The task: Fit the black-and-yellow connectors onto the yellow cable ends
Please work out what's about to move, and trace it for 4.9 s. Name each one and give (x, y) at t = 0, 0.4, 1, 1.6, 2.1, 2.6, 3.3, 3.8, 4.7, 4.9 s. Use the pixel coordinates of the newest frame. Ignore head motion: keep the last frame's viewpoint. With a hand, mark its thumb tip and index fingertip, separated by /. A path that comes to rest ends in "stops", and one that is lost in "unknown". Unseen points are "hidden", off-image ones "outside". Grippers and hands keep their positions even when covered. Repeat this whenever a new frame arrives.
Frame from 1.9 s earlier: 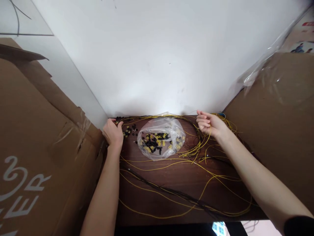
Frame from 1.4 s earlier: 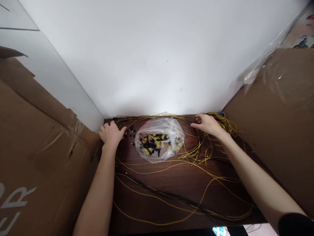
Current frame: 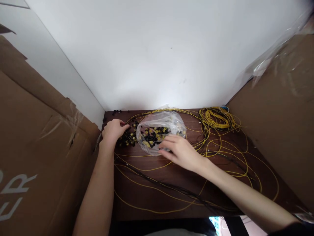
yellow cable: hidden (159, 157) (164, 138) (166, 138) (160, 141) (162, 140) (162, 140) (160, 142) (158, 154) (158, 154)
left hand: (129, 126)/(125, 124) (130, 119)/(127, 116) (163, 136)/(165, 145) (165, 132)/(169, 136) (157, 126)/(159, 131) (161, 131)/(156, 142) (160, 128)/(162, 138) (162, 127)/(168, 126) (163, 132)/(169, 136) (163, 132)/(169, 135)
right hand: (160, 151)/(160, 151) (157, 156)/(158, 159) (170, 139)/(171, 143) (166, 146)/(166, 147) (164, 147)/(163, 153) (167, 144)/(165, 150) (165, 145)/(164, 151) (164, 146)/(164, 153) (166, 145)/(168, 151) (166, 146)/(168, 151)

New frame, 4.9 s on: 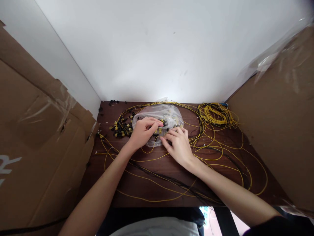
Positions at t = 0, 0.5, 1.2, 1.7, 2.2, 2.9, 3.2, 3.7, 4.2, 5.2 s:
left hand: (159, 123)/(165, 127) (158, 126)/(165, 124) (168, 133)/(171, 132) (163, 129)/(163, 131) (156, 123)/(156, 125) stops
right hand: (162, 138)/(163, 143) (161, 140)/(163, 145) (162, 141)/(161, 144) (160, 141)/(160, 144) (160, 141)/(161, 145) (158, 141)/(161, 144) (183, 125)/(176, 122) (179, 129)/(174, 128) (179, 131)/(173, 130) (179, 127)/(179, 134)

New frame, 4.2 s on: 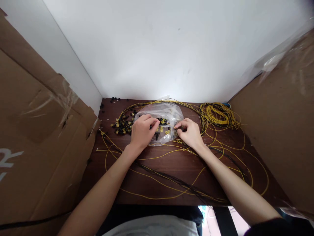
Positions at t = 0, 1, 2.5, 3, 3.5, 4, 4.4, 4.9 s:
yellow cable: (177, 130) (179, 127) (180, 121) stops
right hand: (180, 130)/(175, 129) (181, 126)/(180, 133) (180, 121)/(179, 122) (181, 120)/(180, 121) stops

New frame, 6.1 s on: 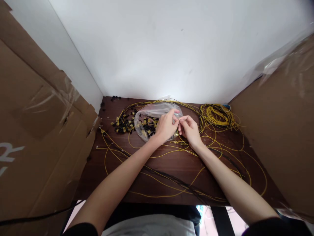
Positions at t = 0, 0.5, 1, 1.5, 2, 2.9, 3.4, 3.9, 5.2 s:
yellow cable: (178, 120) (178, 120) (178, 119) (179, 120) (178, 122) (179, 117) (176, 119) (189, 113) (167, 126)
left hand: (177, 122)/(180, 113) (176, 122)/(180, 114) (176, 122)/(179, 115) (177, 121)/(181, 116) (176, 121)/(180, 119) (175, 116)/(179, 108) (175, 120)/(179, 114) (169, 124)/(169, 116) (166, 126)/(168, 128)
right hand: (180, 119)/(180, 121) (180, 119)/(180, 121) (179, 119)/(179, 121) (179, 120)/(182, 118) (179, 121)/(185, 120) (184, 119)/(184, 113) (178, 124)/(175, 120) (197, 111)/(198, 111) (171, 130)/(171, 130)

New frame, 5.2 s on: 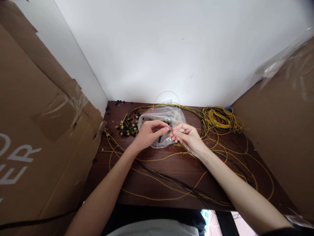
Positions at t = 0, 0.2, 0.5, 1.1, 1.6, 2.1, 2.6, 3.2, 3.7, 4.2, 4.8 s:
yellow cable: (170, 129) (169, 129) (167, 130) (167, 129) (167, 129) (170, 130) (168, 126) (172, 122) (172, 121) (172, 122) (175, 120)
left hand: (169, 129)/(171, 131) (165, 122)/(166, 124) (157, 114)/(159, 117) (146, 109)/(150, 112) (151, 113)/(153, 114) (170, 128)/(171, 128) (148, 111)/(148, 111) (139, 108)/(140, 108) (140, 108)/(140, 108) (153, 113)/(156, 117) (159, 124)/(161, 121)
right hand: (174, 133)/(174, 133) (173, 133)/(173, 133) (171, 135)/(171, 134) (172, 133)/(172, 131) (172, 132)/(172, 131) (172, 133)/(172, 132) (174, 131)/(173, 129) (181, 125)/(183, 124) (185, 122)/(189, 118) (183, 122)/(183, 120) (184, 121)/(182, 118)

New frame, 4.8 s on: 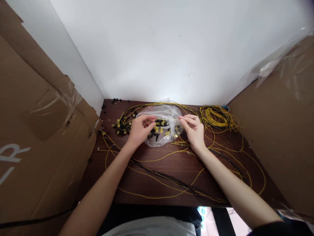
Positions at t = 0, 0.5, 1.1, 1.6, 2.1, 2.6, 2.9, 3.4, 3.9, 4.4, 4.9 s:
yellow cable: (172, 118) (176, 118) (174, 118) (176, 120) (182, 126) (176, 122) (174, 123) (173, 125) (172, 126) stops
small black-and-yellow connector: hidden hidden (157, 138) (168, 142) (142, 122) (161, 121) (162, 122) (165, 124) (167, 125) stops
left hand: (156, 123)/(157, 119) (158, 135)/(161, 135) (156, 137)/(159, 138) (169, 144)/(175, 141) (143, 124)/(143, 121) (161, 121)/(159, 118) (162, 121)/(159, 119) (166, 125)/(163, 123) stops
right hand: (181, 120)/(179, 117) (182, 119)/(180, 117) (183, 119)/(181, 115) (185, 119)/(187, 111) (190, 117)/(187, 113) (178, 123)/(177, 123) (176, 126)/(175, 125) (175, 126)/(174, 127) (174, 127)/(174, 128) stops

